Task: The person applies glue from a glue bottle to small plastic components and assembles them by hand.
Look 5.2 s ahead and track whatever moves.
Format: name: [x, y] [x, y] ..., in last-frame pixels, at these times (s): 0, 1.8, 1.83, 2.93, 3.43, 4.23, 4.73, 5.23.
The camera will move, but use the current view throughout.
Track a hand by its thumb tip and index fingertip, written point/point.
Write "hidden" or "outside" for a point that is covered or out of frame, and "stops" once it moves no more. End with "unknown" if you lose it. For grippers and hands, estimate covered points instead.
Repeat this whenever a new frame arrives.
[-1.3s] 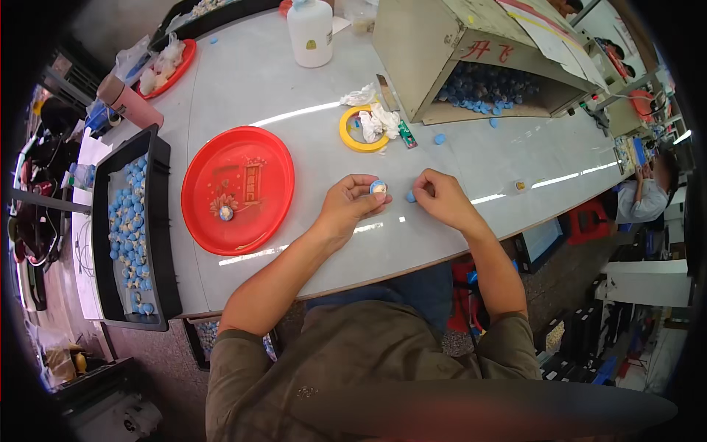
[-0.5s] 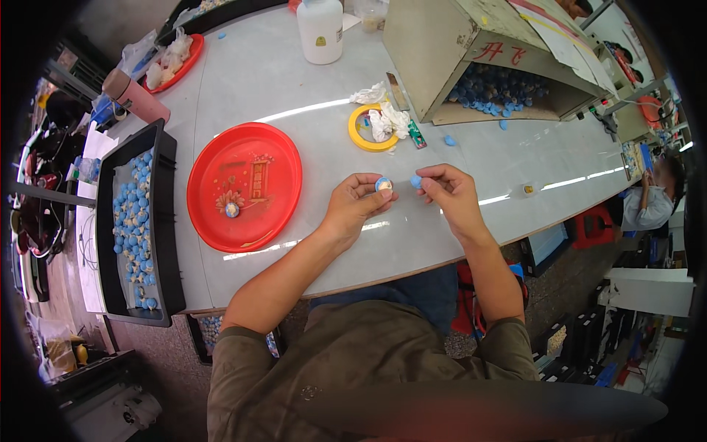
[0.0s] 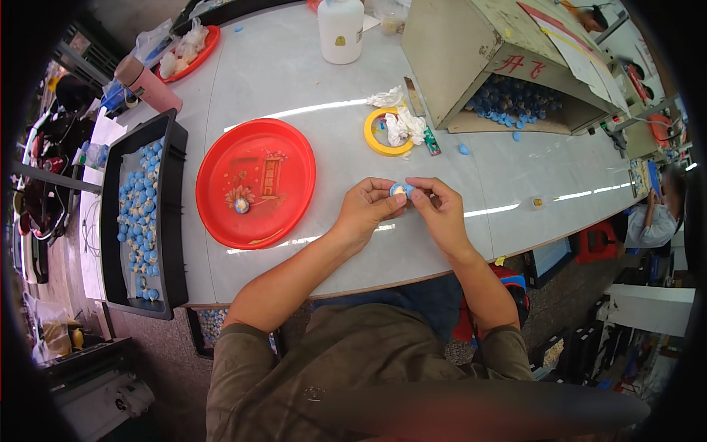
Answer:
small doll head with blue hair: [398, 191] [408, 199] [408, 199] [395, 197] [389, 200] [387, 200] [383, 179] [395, 187]
blue plastic hair cap: [408, 189] [413, 197] [412, 197] hidden [390, 197] [388, 196] [383, 177] [396, 185]
left hand: [401, 195]/[394, 185] [403, 194]/[408, 192] [404, 194]/[408, 192] [394, 184]/[399, 197] [386, 183]/[385, 196] [383, 184]/[382, 195] [378, 174]/[376, 174] [390, 184]/[390, 178]
right hand: [414, 192]/[410, 180] [419, 201]/[420, 191] [419, 202]/[420, 191] [401, 192]/[405, 198] [396, 178]/[396, 197] [392, 179]/[395, 196] [398, 176]/[397, 188] [407, 184]/[400, 180]

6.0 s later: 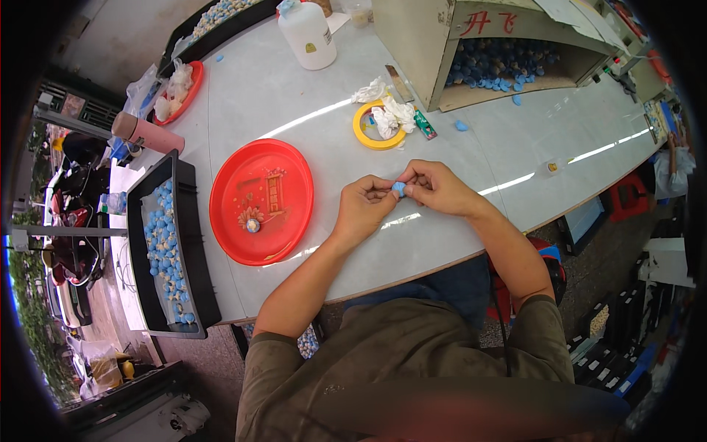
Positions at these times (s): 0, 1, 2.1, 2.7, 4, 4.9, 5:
small doll head with blue hair: [399, 190] [398, 188] [398, 186] [317, 183] [258, 210] stops
blue plastic hair cap: [399, 189] [398, 187] [398, 185] [317, 182] [257, 210] stops
small clear glue bottle: [550, 168] [550, 168] [550, 168] [550, 168] [553, 177] [440, 212] [440, 213]
small doll head with blue hair: hidden hidden hidden hidden [388, 195] [399, 205] [399, 206]
left hand: [398, 191]/[397, 185] [396, 190]/[394, 183] [390, 176]/[390, 178] [325, 188]/[313, 177] [398, 200]/[395, 191] [398, 204]/[400, 196] [399, 205]/[401, 197]
right hand: [407, 188]/[403, 187] [406, 187]/[403, 184] [405, 181]/[400, 180] [468, 111]/[466, 104] [539, 169]/[555, 168] [432, 215]/[432, 197] [432, 215]/[431, 198]

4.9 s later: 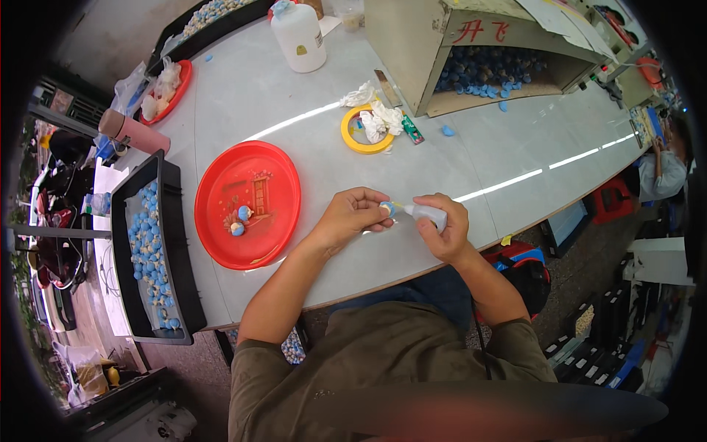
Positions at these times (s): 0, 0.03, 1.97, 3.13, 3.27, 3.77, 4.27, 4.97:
small clear glue bottle: [429, 215] [428, 216] [434, 227] [457, 205] [484, 186] [536, 175] [527, 174] [527, 174]
small doll head with blue hair: [387, 209] [387, 210] [382, 203] [383, 202] [382, 201] [384, 201] [376, 193] [380, 188]
blue plastic hair cap: [447, 130] [447, 130] [447, 130] [447, 130] [447, 130] [447, 130] [447, 132] [388, 188]
left hand: [386, 207]/[388, 200] [386, 208]/[388, 201] [382, 205]/[380, 195] [387, 213]/[381, 192] [387, 213]/[383, 193] [389, 212]/[382, 191] [382, 200]/[374, 185] [384, 195]/[376, 181]
right hand: [420, 218]/[420, 201] [420, 219]/[419, 202] [425, 226]/[429, 212] [452, 208]/[455, 190] [479, 190]/[485, 174] [529, 171]/[541, 168] [449, 136]/[449, 122] [394, 188]/[388, 178]

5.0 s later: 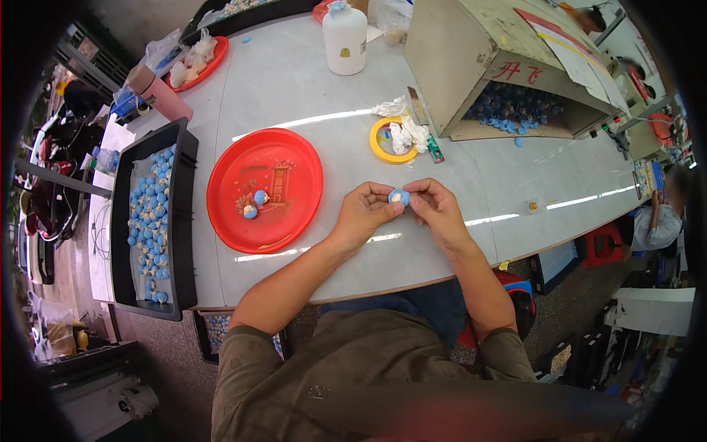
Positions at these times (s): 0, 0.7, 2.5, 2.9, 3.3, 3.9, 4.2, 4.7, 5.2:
small doll head with blue hair: [397, 198] [404, 202] [412, 211] [410, 209] [393, 208] [394, 211] [373, 208] [377, 207] [369, 206]
blue plastic hair cap: [405, 198] [409, 199] [408, 207] [406, 206] [394, 203] [398, 207] [378, 206] [382, 206] [387, 203]
right hand: [411, 199]/[407, 189] [415, 205]/[415, 191] [421, 213]/[419, 201] [409, 207]/[412, 204] [399, 191]/[402, 211] [398, 194]/[400, 209] [379, 191]/[379, 205] [380, 186]/[380, 198] [374, 184]/[374, 197]

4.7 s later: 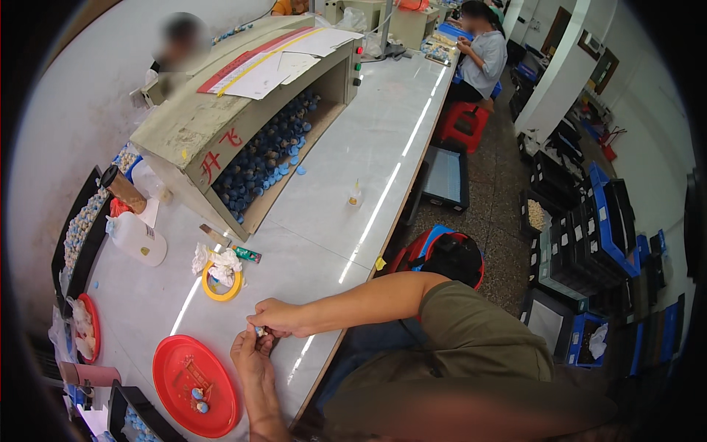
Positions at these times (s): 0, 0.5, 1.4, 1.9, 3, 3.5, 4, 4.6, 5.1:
small doll head with blue hair: [261, 331] [253, 341] [244, 332] stops
blue plastic hair cap: [260, 330] [253, 330] [243, 330] stops
left hand: [246, 324]/[255, 330] [243, 329]/[253, 333] [258, 318]/[258, 310] [265, 320]/[264, 315] stops
right hand: [247, 317]/[257, 323] [243, 320]/[253, 327] [263, 309]/[262, 306] [269, 313]/[268, 312] [270, 313]/[266, 313] [269, 313]/[265, 311] [270, 314]/[266, 313] [273, 316]/[269, 317] [271, 313]/[265, 312]

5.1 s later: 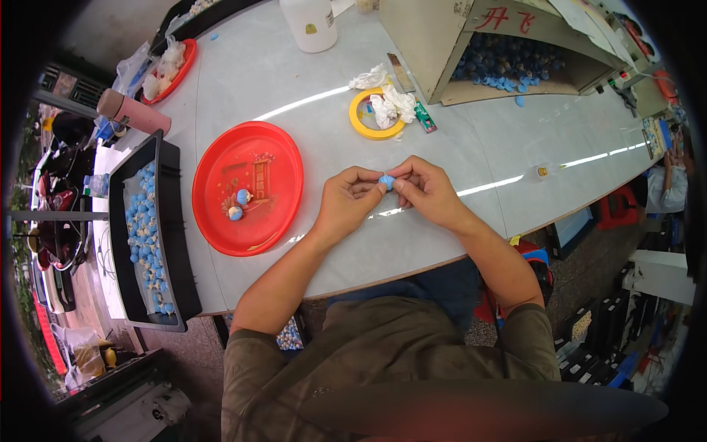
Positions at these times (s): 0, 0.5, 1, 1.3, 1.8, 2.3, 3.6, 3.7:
small doll head with blue hair: [387, 182] [387, 182] [384, 181] [385, 184] [268, 178] [298, 149] stops
blue plastic hair cap: [387, 181] [387, 181] [384, 180] [385, 183] [266, 179] [296, 149] stops
left hand: [384, 184]/[383, 175] [383, 183]/[383, 175] [376, 169]/[378, 168] [383, 179]/[378, 176] [271, 178]/[255, 157] [285, 194]/[269, 171] [336, 210]/[343, 200] [337, 210]/[346, 200]
right hand: [397, 183]/[392, 177] [395, 183]/[390, 179] [395, 178]/[389, 173] [388, 184]/[382, 177] [478, 77]/[479, 69] [426, 51]/[434, 29] [473, 70]/[473, 56] [473, 73]/[472, 60]

